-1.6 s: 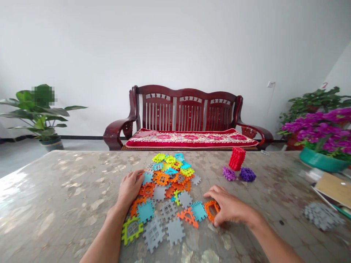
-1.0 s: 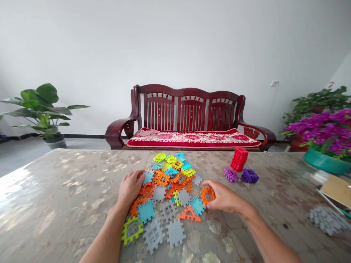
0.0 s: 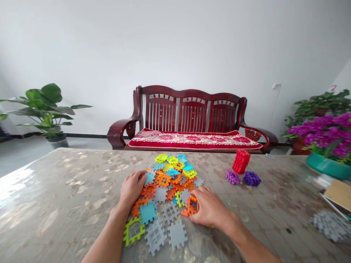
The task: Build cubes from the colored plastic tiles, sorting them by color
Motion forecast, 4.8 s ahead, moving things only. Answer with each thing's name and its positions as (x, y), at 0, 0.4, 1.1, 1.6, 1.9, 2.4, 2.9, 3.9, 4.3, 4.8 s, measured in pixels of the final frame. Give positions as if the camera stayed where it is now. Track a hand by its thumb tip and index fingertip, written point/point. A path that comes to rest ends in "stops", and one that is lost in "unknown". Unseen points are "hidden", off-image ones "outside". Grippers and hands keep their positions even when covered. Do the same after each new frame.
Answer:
orange square frame tile: (192, 205) (200, 198) (199, 202) (199, 183) (175, 169) (178, 173) (178, 173) hidden hidden hidden
orange triangular tile: (186, 212) (195, 206) (193, 204) (193, 185) hidden hidden hidden hidden hidden hidden
solid gray square tile: (185, 197) (190, 192) (191, 192) (191, 192) (191, 192) (191, 192) (187, 186) (181, 174) (181, 174) hidden
small lime green tile: (179, 198) (179, 198) (179, 198) (179, 198) (179, 198) (179, 198) (182, 188) hidden hidden hidden
solid gray square tile: (177, 235) (177, 235) (177, 235) (177, 235) (177, 235) (177, 235) (177, 235) (174, 236) (176, 212) (177, 184)
gray window tile: (170, 212) (170, 212) (170, 212) (170, 212) (170, 212) (170, 212) (170, 212) (167, 215) (173, 204) (175, 183)
right hand: (189, 217)/(193, 201) (200, 210)/(197, 192) (198, 207)/(195, 194) (198, 191)/(194, 177) (173, 174)/(173, 162) (189, 202)/(188, 190) (196, 188)/(190, 189) outside/(164, 210) (179, 214)/(170, 207) (182, 172)/(177, 171)

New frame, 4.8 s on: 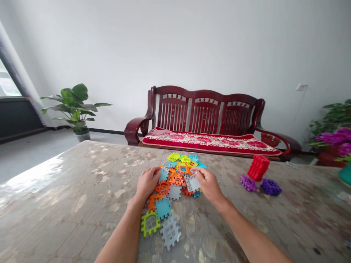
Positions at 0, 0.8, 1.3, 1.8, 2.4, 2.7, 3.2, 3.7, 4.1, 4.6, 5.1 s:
solid gray square tile: (194, 183) (185, 169) (179, 170) (186, 165) (176, 174) (176, 174) (176, 174) (176, 174) hidden hidden hidden
gray window tile: (189, 182) (180, 171) (171, 171) (166, 171) (163, 175) (162, 176) (162, 176) (162, 176) hidden hidden hidden
gray four-pane window tile: (171, 232) (171, 232) (171, 232) (171, 232) (171, 232) (171, 232) (171, 232) (171, 232) (171, 232) (170, 237) (180, 195)
lime green arched window tile: (151, 223) (151, 223) (151, 223) (151, 223) (151, 223) (151, 223) (150, 224) (160, 192) (177, 166) (176, 174) (176, 174)
left hand: (159, 173)/(161, 170) (162, 168)/(165, 163) (168, 170)/(170, 166) (164, 168)/(164, 165) (164, 169)/(164, 163) (162, 166)/(164, 162) (156, 162)/(163, 160) (158, 163)/(163, 160) (159, 163)/(165, 161) (167, 169)/(169, 164) (163, 167)/(165, 163)
right hand: (197, 172)/(191, 171) (187, 160)/(184, 159) (182, 161)/(177, 160) (190, 156)/(186, 156) (188, 158)/(184, 158) (181, 171)/(180, 166) (142, 248)/(148, 211) (163, 197)/(155, 191) (174, 168)/(174, 157) (170, 260)/(162, 231) (176, 203)/(171, 184)

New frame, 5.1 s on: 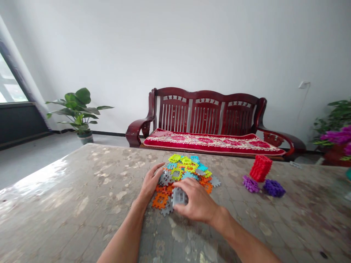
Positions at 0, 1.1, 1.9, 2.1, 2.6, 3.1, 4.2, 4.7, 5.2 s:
blue square frame tile: hidden hidden (201, 167) (201, 167) (204, 171) (205, 172) (214, 172) (218, 178) (218, 173)
pile of mixed colored tiles: (183, 182) (182, 185) (184, 186) (185, 187) (182, 189) stops
left hand: (163, 169)/(165, 164) (169, 176)/(169, 167) (184, 155)/(182, 155) (186, 160)/(186, 161) (171, 160)/(172, 157) (166, 178)/(162, 170) (152, 170)/(152, 167) (154, 171)/(154, 166) (156, 170)/(158, 166)
right hand: (176, 205)/(172, 186) (190, 167)/(187, 164) (207, 170)/(202, 167) (206, 171)/(202, 169) (210, 175)/(207, 171) (200, 179)/(201, 173) (218, 172)/(215, 174) (221, 183)/(218, 172) (217, 176)/(218, 169)

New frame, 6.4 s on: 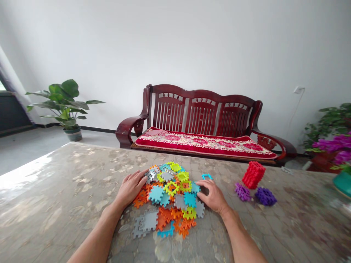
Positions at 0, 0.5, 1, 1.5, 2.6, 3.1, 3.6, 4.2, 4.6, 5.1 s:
blue window tile: (195, 188) (192, 185) (191, 187) (192, 189) (199, 184) (202, 183) (202, 188) (203, 187) (208, 177) (208, 178)
right hand: (200, 193)/(196, 185) (196, 190)/(194, 180) (200, 196)/(194, 179) (202, 192)/(196, 177) (203, 189)/(201, 176) (205, 188)/(202, 176) (211, 194)/(204, 183) (204, 190)/(203, 180) (210, 179)/(216, 169) (207, 181)/(213, 168)

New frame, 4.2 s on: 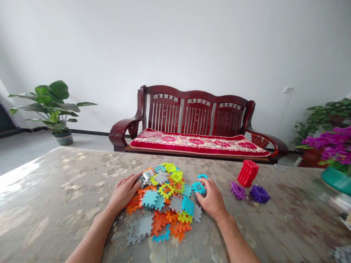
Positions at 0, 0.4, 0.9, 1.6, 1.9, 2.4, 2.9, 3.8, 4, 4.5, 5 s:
blue window tile: (199, 188) (204, 178) (203, 178) (207, 179) stops
solid blue square tile: (188, 206) (188, 206) (188, 206) (188, 206) (188, 206) (188, 204) (199, 186) stops
right hand: (200, 191)/(199, 181) (206, 180)/(211, 169) (203, 182)/(208, 168) (207, 181)/(211, 170) (192, 193)/(192, 187) (189, 218)/(183, 195) (199, 191)/(199, 181) (200, 192)/(202, 176) (200, 193)/(201, 180) (200, 192)/(202, 181) (200, 192)/(201, 183)

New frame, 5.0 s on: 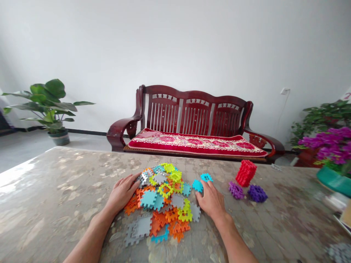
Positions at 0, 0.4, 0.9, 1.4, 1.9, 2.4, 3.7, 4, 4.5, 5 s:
solid blue square tile: (198, 186) (197, 188) (196, 188) (196, 189) (199, 186) (197, 185) (207, 178) stops
right hand: (199, 191)/(200, 183) (199, 192)/(200, 185) (198, 192)/(199, 186) (198, 193)/(200, 179) (200, 189)/(204, 172) (199, 192)/(197, 179) (204, 181)/(214, 170) (205, 179)/(211, 170) (174, 202)/(174, 200) (193, 193)/(190, 178)

